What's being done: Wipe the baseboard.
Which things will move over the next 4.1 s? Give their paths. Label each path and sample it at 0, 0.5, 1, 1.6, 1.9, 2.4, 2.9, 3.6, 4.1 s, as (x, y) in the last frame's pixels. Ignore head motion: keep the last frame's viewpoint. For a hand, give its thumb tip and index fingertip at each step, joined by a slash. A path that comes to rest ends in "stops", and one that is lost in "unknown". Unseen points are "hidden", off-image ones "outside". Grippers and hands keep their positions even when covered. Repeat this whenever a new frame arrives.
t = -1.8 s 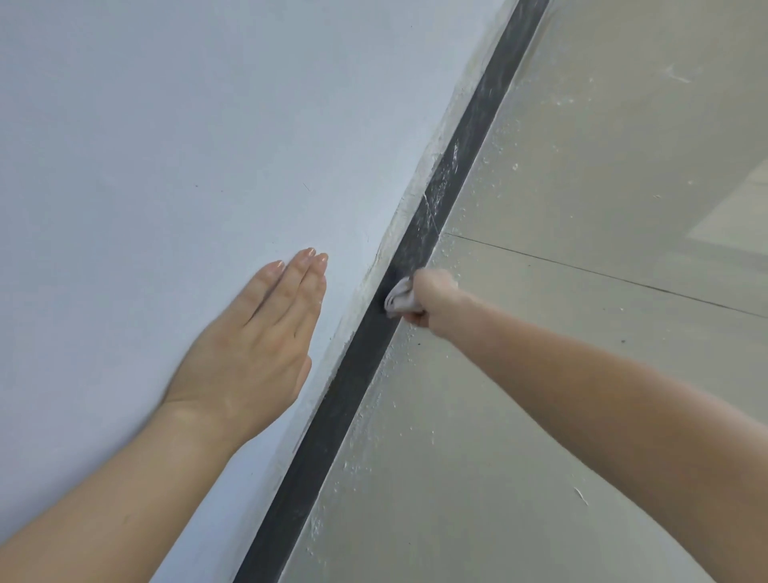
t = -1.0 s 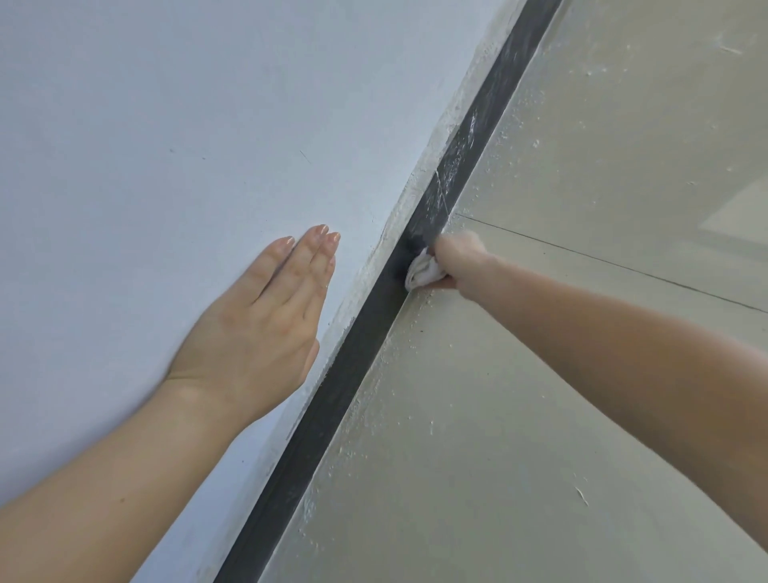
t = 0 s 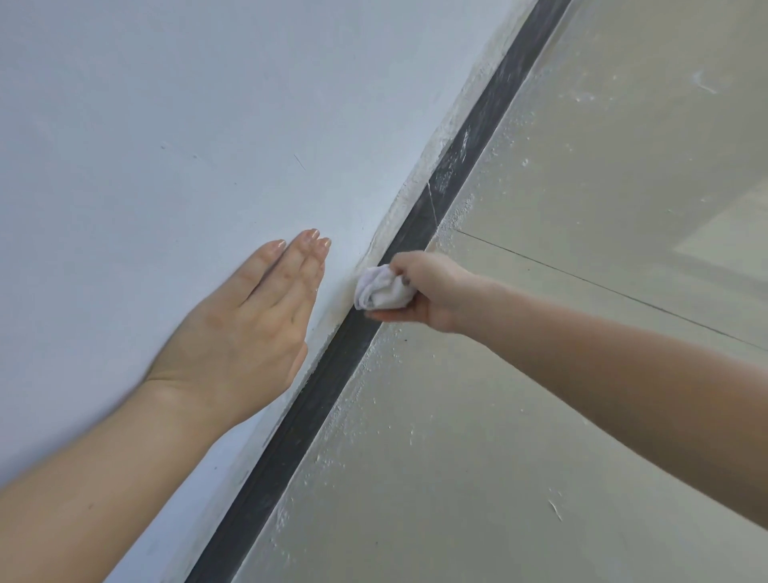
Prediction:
crumpled white wipe: (382, 288) (432, 240) (407, 252) (555, 275) hidden hidden outside (520, 139) (514, 138)
left hand: (303, 313)/(310, 238) (303, 314)/(313, 239) (311, 326)/(322, 242) (288, 361)/(289, 226) unknown
right hand: (391, 283)/(376, 285) (437, 233)/(431, 230) (425, 228)/(417, 230) (570, 282)/(554, 271) unknown

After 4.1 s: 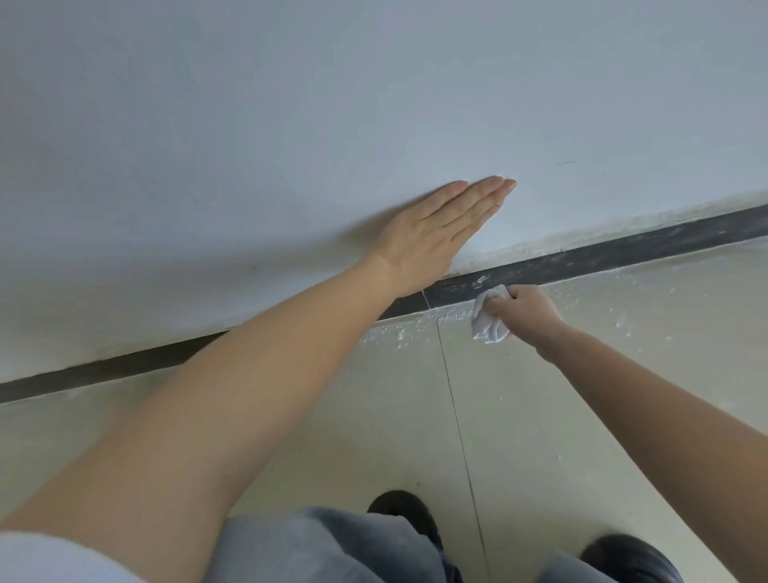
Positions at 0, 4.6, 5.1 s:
crumpled white wipe: (488, 314) (582, 276) (576, 286)
left hand: (451, 232)/(504, 200) (573, 205)/(641, 154) (575, 207)/(635, 154)
right hand: (495, 309)/(488, 320) (598, 267)/(593, 262) (583, 282)/(569, 281)

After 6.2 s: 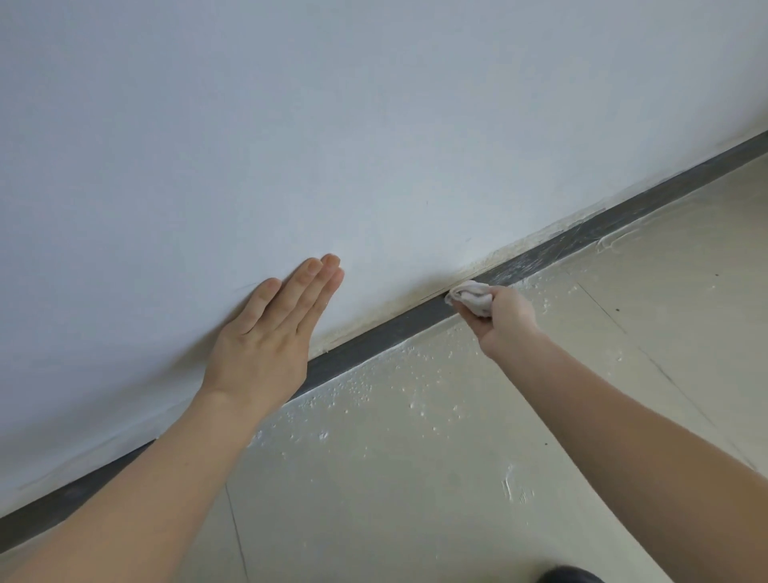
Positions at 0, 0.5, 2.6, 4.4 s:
crumpled white wipe: (472, 298) (278, 417) (465, 314) (599, 253)
left hand: (288, 320)/(337, 267) (293, 312)/(338, 270) (466, 264)/(508, 207) (462, 260)/(503, 205)
right hand: (478, 290)/(473, 281) (284, 410)/(284, 407) (474, 306)/(465, 301) (607, 249)/(616, 244)

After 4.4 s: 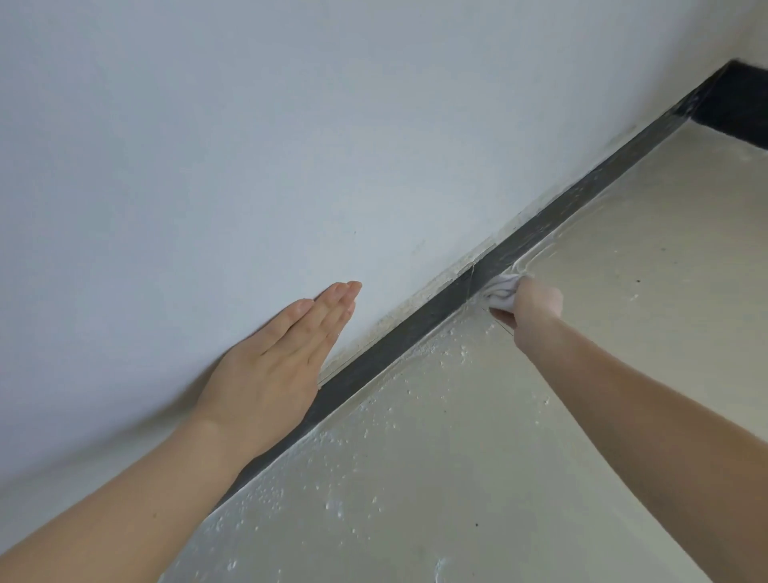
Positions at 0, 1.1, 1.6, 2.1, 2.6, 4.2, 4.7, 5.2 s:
crumpled white wipe: (502, 291) (466, 296) (421, 331) (451, 370) (347, 400) (526, 260) (522, 248) (522, 264)
left hand: (316, 361)/(343, 294) (375, 267)/(421, 212) (473, 230)/(492, 191) (521, 174)/(548, 132) (417, 221)/(465, 180) (520, 181)/(529, 154) (521, 168)/(547, 135) (568, 146)/(595, 113)
right hand: (510, 284)/(514, 281) (482, 281)/(470, 303) (428, 316)/(425, 313) (458, 373)/(447, 369) (357, 386)/(347, 385) (535, 258)/(539, 252) (527, 236)/(534, 239) (524, 266)/(530, 265)

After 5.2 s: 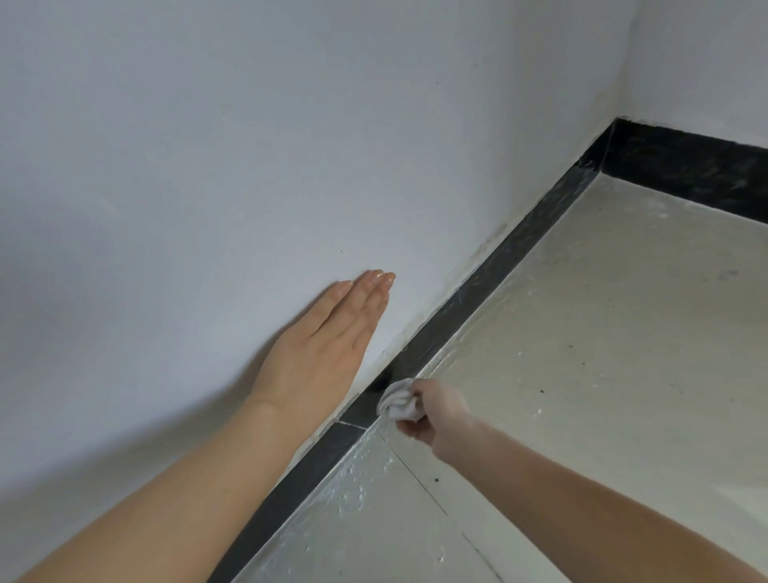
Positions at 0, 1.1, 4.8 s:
crumpled white wipe: (400, 402) (442, 348) (559, 242)
left hand: (349, 343)/(384, 292) (397, 307)/(432, 257) (488, 207)/(508, 151)
right hand: (406, 399)/(405, 404) (448, 340)/(442, 343) (559, 237)/(555, 234)

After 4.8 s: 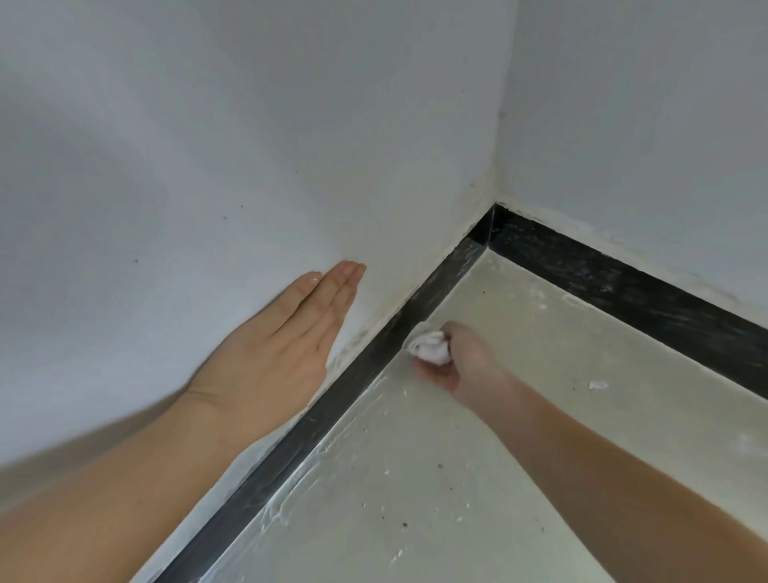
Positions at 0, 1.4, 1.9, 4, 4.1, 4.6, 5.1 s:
crumpled white wipe: (430, 346) (469, 304) (457, 279) (473, 256) (490, 241) (443, 301) (447, 328)
left hand: (321, 337)/(344, 271) (368, 327)/(378, 256) (368, 305)/(378, 245) (415, 260)/(448, 209) (415, 263)/(439, 212) (418, 261)/(437, 206) (416, 259)/(445, 209)
right hand: (433, 336)/(424, 340) (472, 295)/(472, 298) (481, 257)/(475, 265) (484, 242)/(485, 241) (495, 241)/(501, 236) (444, 305)/(431, 294) (464, 332)/(433, 327)

